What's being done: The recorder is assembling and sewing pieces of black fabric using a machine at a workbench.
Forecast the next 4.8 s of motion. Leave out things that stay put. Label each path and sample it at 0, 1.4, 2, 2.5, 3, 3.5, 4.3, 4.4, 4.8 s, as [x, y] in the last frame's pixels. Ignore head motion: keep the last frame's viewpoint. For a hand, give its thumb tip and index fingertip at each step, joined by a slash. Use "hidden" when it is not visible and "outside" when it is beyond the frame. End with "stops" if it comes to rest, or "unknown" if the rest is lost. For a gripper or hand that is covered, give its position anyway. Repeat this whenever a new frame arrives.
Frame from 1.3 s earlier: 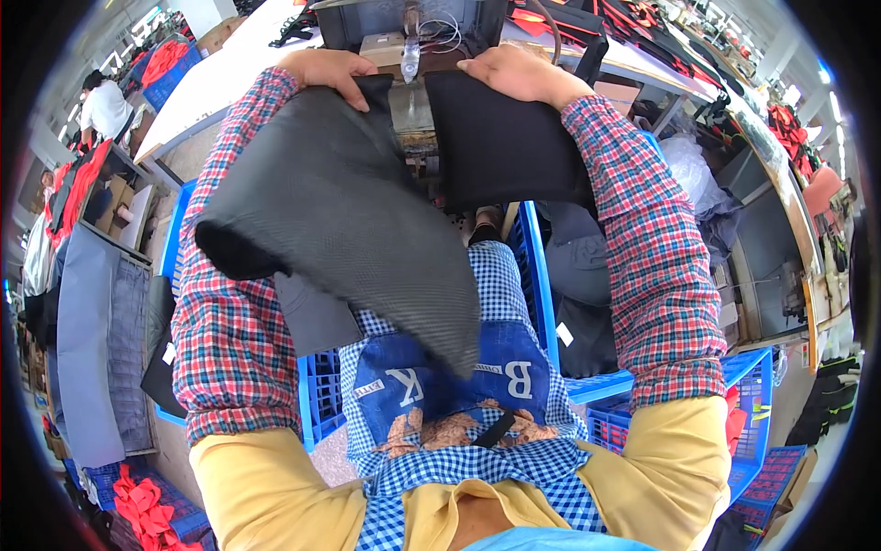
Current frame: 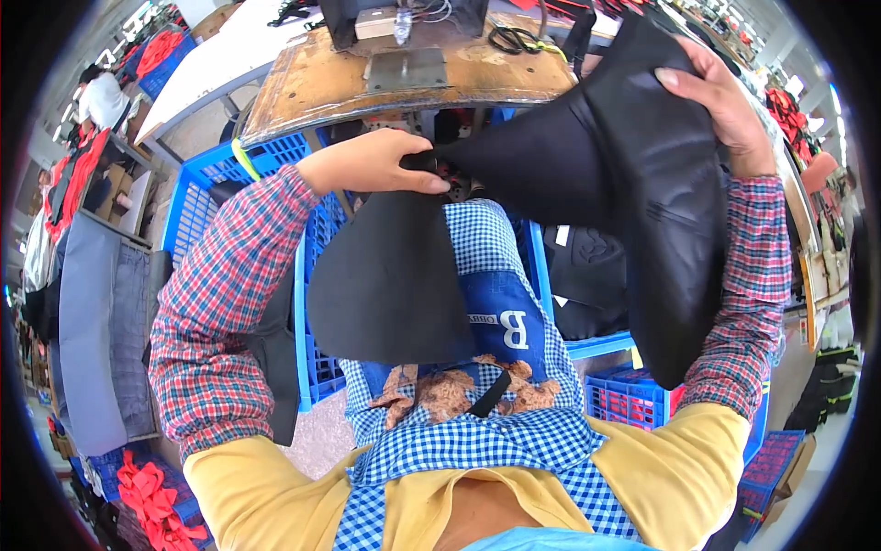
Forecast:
black fabric panel: [633, 179] [508, 128] [507, 114] [510, 109] [511, 107] [619, 234] stops
black fabric panel: [390, 275] [372, 213] [381, 192] [388, 174] [388, 172] [352, 215] [524, 220] [512, 210] [532, 150]
left hand: [444, 182]/[426, 166] [386, 80]/[385, 72] [386, 64]/[387, 60] [387, 55]/[385, 53] [377, 58]/[377, 55] [412, 75]/[390, 64] [457, 175]/[448, 157] [457, 158]/[450, 140] [450, 127]/[432, 103]
right hand: [649, 85]/[634, 51] [453, 50]/[467, 57] [449, 33]/[459, 40] [451, 29]/[462, 34] [467, 27]/[474, 30] [466, 86]/[452, 47] [515, 164]/[518, 135] [500, 151]/[505, 137] [497, 66]/[501, 60]

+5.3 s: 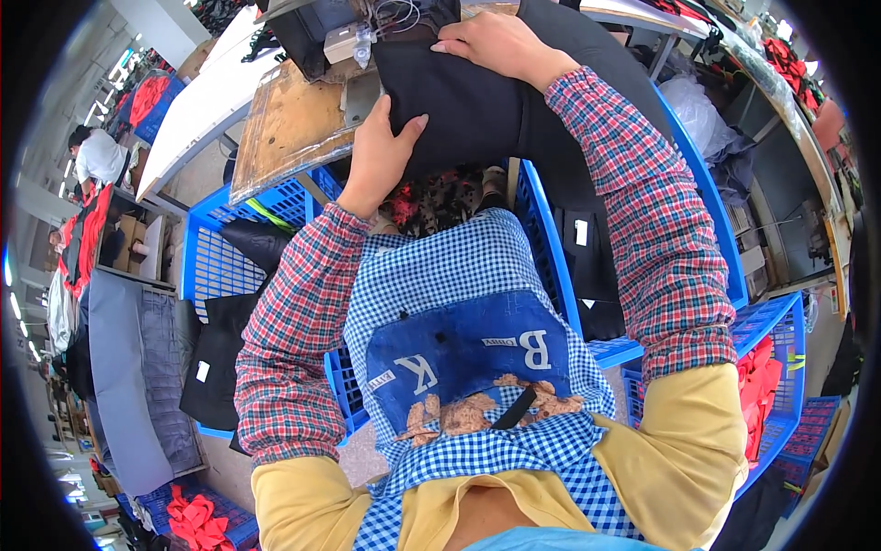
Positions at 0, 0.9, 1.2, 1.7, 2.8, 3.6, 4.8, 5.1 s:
black fabric panel: [516, 117] [514, 129] [623, 138] [653, 147] [604, 172] stops
black fabric panel: hidden hidden hidden hidden [282, 416] [282, 416] [296, 375] [306, 414]
large blue plastic basket: [262, 296] [262, 296] [262, 296] [262, 296] [262, 296] [275, 333] [254, 357] [254, 357]
left hand: [423, 118]/[403, 107] [415, 154]/[399, 141] [347, 270]/[339, 269] [347, 363]/[345, 367] [364, 294]/[350, 292] [349, 358]/[328, 342] [257, 403]/[240, 407] [238, 426]/[215, 428]
right hand: [437, 48]/[443, 40] [445, 65]/[452, 60] [680, 83]/[684, 86] [688, 200]/[698, 201] [531, 234]/[532, 228] [496, 206]/[497, 198] [422, 265]/[417, 240] [477, 217]/[474, 198]

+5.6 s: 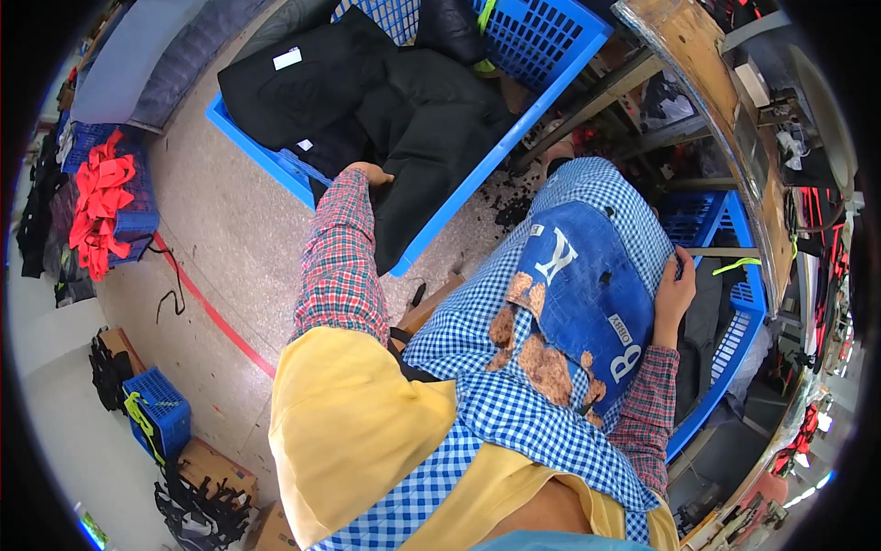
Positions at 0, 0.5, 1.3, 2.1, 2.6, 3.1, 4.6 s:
black fabric panel: hidden hidden hidden [544, 125] [498, 48] [543, 127] [627, 333]
black fabric panel: [420, 172] [414, 178] [553, 132] [542, 309] [579, 322] [703, 279] [703, 279]
black fabric panel: [303, 80] [307, 84] [671, 236] stops
left hand: [389, 178]/[373, 185] [289, 117]/[298, 126] [503, 214]/[500, 188] [530, 164]/[498, 130] [440, 34]/[447, 30] [403, 26]/[420, 4] [568, 298]/[595, 305]
right hand: [674, 259]/[679, 250] [679, 268]/[684, 259] [660, 265]/[691, 237] [560, 398]/[531, 380] [584, 391]/[598, 345] [649, 233]/[671, 179] [681, 271]/[695, 253]

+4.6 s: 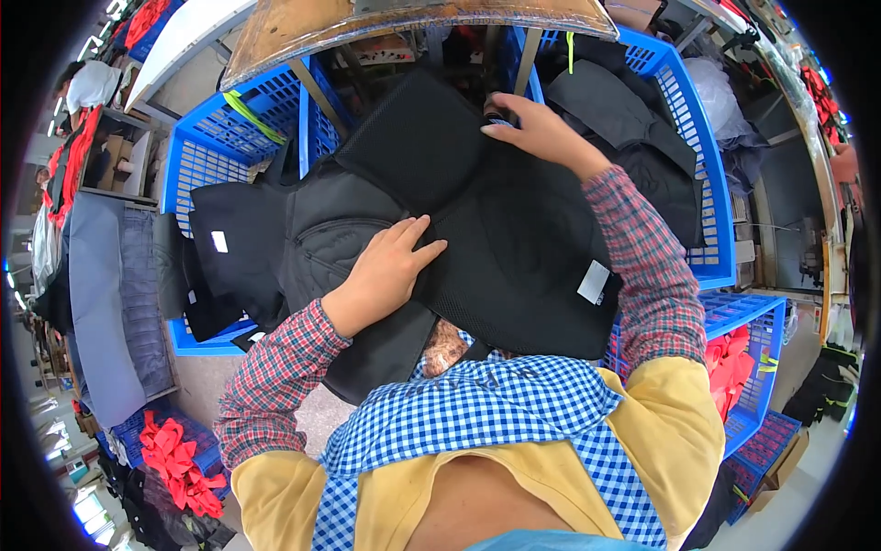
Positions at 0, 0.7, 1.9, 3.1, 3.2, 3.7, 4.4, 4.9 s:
black fabric panel: [502, 227] [565, 167] [383, 109] [395, 112] [417, 119] [676, 130] [622, 146] [630, 162]
black fabric panel: [351, 269] [351, 269] [351, 269] [351, 269] [351, 269] [378, 242] [387, 264] [387, 264]
left hand: [411, 263]/[440, 243] [449, 124]/[439, 107] outside outside outside [374, 112]/[376, 111] [390, 127]/[368, 156] [390, 125]/[376, 152]
right hand: [491, 129]/[493, 99] [518, 56]/[473, 82] [372, 9]/outside [385, 23]/[378, 9] [409, 26]/[396, 16] [700, 53]/[678, 27] [617, 97]/[604, 68] [618, 88]/[618, 102]

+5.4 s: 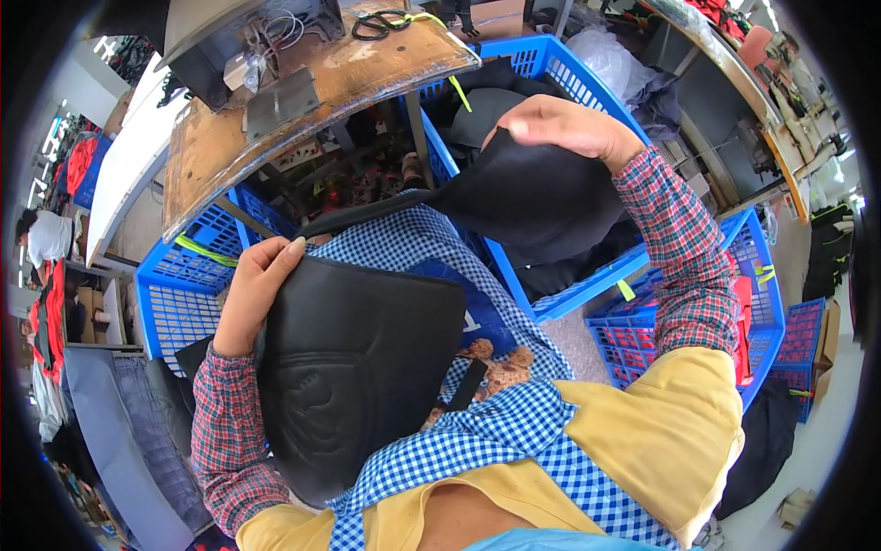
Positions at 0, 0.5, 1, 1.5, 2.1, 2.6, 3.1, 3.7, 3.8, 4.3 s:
black fabric panel: [537, 200] [504, 130] [377, 97] [361, 99] [354, 101] [450, 125] [472, 172] [508, 233] [481, 237] [371, 151]
black fabric panel: [358, 361] [360, 378] [348, 385] [342, 378] [341, 377] [329, 374] [340, 392] [351, 399] [331, 396] [236, 309]
left hand: [301, 243]/[301, 268] [356, 301]/[322, 309] [365, 291]/[334, 303] [358, 281]/[327, 297] [351, 275]/[323, 294] [337, 264]/[323, 279] [432, 225]/[405, 217] [447, 292]/[413, 244] [397, 290]/[367, 242] [248, 166]/[257, 145]
right hand: [498, 128]/[505, 143] [438, 87]/[440, 65] [321, 72]/[309, 52] [305, 90]/[290, 77] [298, 82]/[286, 67] [403, 114]/[418, 92] [468, 185]/[434, 155] [438, 238]/[434, 224] [402, 216]/[423, 207] [291, 94]/[321, 91]

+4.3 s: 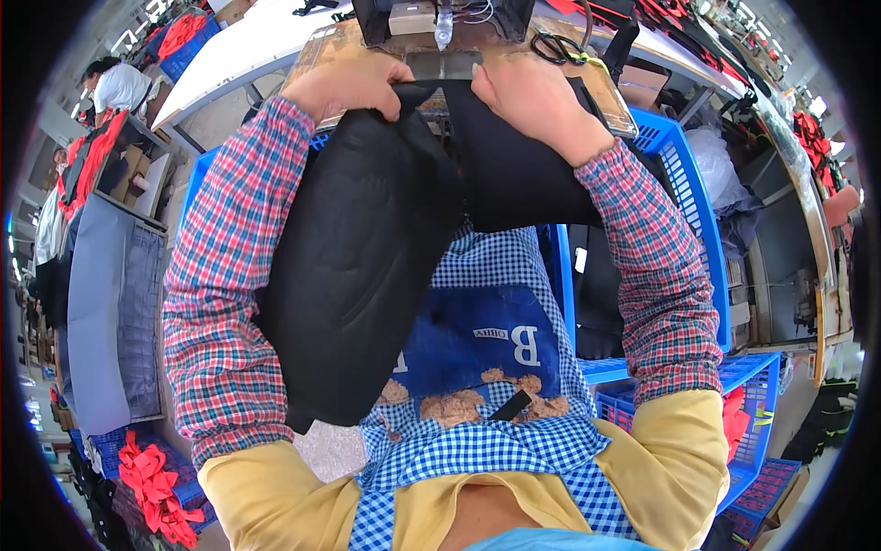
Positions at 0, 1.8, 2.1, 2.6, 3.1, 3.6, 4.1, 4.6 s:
black fabric panel: [523, 165] [620, 143] [663, 228] stops
black fabric panel: [358, 255] [383, 218] [408, 247] [618, 242] [521, 293] [606, 334] [666, 308] [604, 312]
black fabric panel: hidden hidden hidden [299, 299] [294, 408] [377, 408] [470, 339] [412, 365]
left hand: [400, 115]/[413, 99] [357, 71]/[371, 53] [414, 125]/[418, 104] [400, 225]/[389, 186] [439, 310]/[415, 296] [531, 331]/[527, 328] [577, 260]/[562, 252] [542, 294]/[526, 269]
right hand: [477, 72]/[499, 85] [626, 24]/[632, 30] [612, 74]/[615, 54] [670, 149]/[662, 103] [513, 301]/[486, 222] [632, 285]/[634, 257] [661, 237]/[621, 207] [560, 266]/[569, 255]

